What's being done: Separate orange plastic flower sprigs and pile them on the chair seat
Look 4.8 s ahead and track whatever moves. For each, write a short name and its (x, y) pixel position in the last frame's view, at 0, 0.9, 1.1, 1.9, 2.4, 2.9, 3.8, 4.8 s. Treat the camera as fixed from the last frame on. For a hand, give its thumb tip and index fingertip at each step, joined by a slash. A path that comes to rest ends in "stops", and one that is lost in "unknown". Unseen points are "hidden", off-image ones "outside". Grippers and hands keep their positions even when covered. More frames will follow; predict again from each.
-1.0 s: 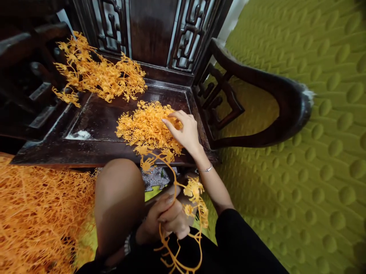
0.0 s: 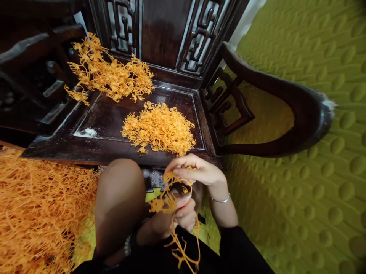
orange plastic flower sprig: (174, 205) (187, 204) (189, 203) (205, 211) (191, 211) (189, 204) (201, 213) (187, 212)
left hand: (190, 193)/(176, 213) (191, 193)/(176, 211) (191, 193)/(177, 211) (194, 208)/(177, 227) (185, 208)/(165, 228) (185, 201)/(169, 220) (186, 211)/(168, 230) (179, 198)/(166, 221)
right hand: (175, 174)/(165, 178) (187, 157)/(202, 165) (190, 150)/(185, 144) (352, 164)/(276, 178) unknown

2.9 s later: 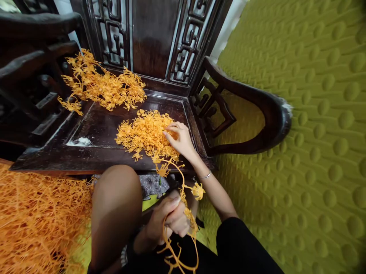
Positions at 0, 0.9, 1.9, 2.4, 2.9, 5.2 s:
orange plastic flower sprig: (183, 202) (193, 206) (181, 209) (177, 204) (177, 213) hidden
left hand: (179, 198)/(165, 220) (180, 208)/(165, 229) (173, 197)/(162, 221) (185, 199)/(183, 209) (172, 194)/(174, 217) unknown
right hand: (165, 131)/(165, 129) (226, 127)/(216, 155) (210, 144)/(206, 166) (176, 167)/(186, 189) (343, 163)/(301, 174) (172, 123)/(172, 121)

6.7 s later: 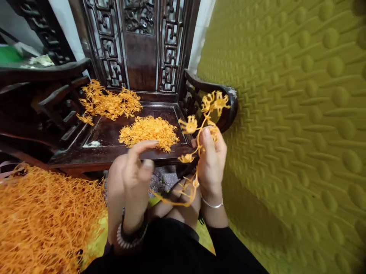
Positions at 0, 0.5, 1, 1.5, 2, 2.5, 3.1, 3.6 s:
orange plastic flower sprig: (199, 145) (174, 156) (167, 166) (143, 165) (163, 159) (159, 161) (153, 162) (154, 158)
right hand: (207, 129)/(202, 139) (177, 132)/(182, 124) (195, 119)/(190, 142) (165, 107)/(166, 115) (155, 123)/(160, 119) (152, 163)/(165, 163) (178, 115)/(173, 119) (165, 126)/(164, 128)

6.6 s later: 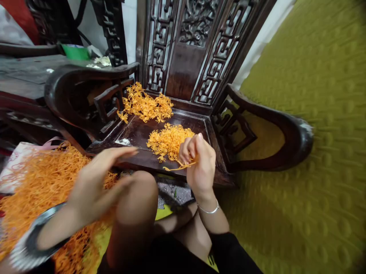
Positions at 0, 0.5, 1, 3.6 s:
small orange plastic sprig piece: (182, 165) (199, 217) (190, 190) hidden
left hand: (133, 173)/(133, 152) (185, 218)/(165, 232) (192, 195)/(192, 177) (63, 163)/(53, 171)
right hand: (200, 133)/(195, 158) (204, 185)/(214, 214) (205, 169)/(197, 189) (188, 143)/(189, 144)

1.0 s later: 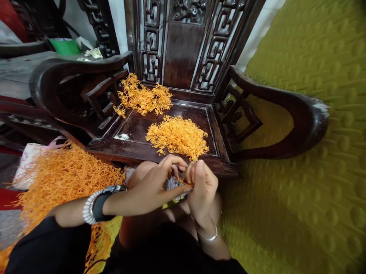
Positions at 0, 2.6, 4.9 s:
left hand: (188, 187)/(188, 169) (65, 160)/(58, 169) outside
right hand: (200, 160)/(194, 181) (187, 135)/(188, 135) (145, 33)/(153, 53)

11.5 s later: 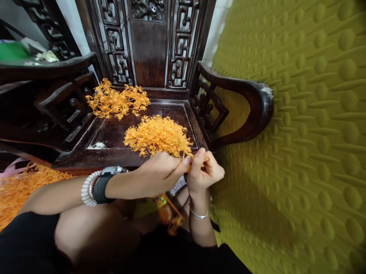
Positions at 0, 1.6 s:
orange plastic flower sprig cluster: (182, 183) (160, 179)
left hand: (188, 162)/(174, 180) (163, 185)/(159, 207)
right hand: (198, 150)/(196, 167) (185, 197)/(184, 191)

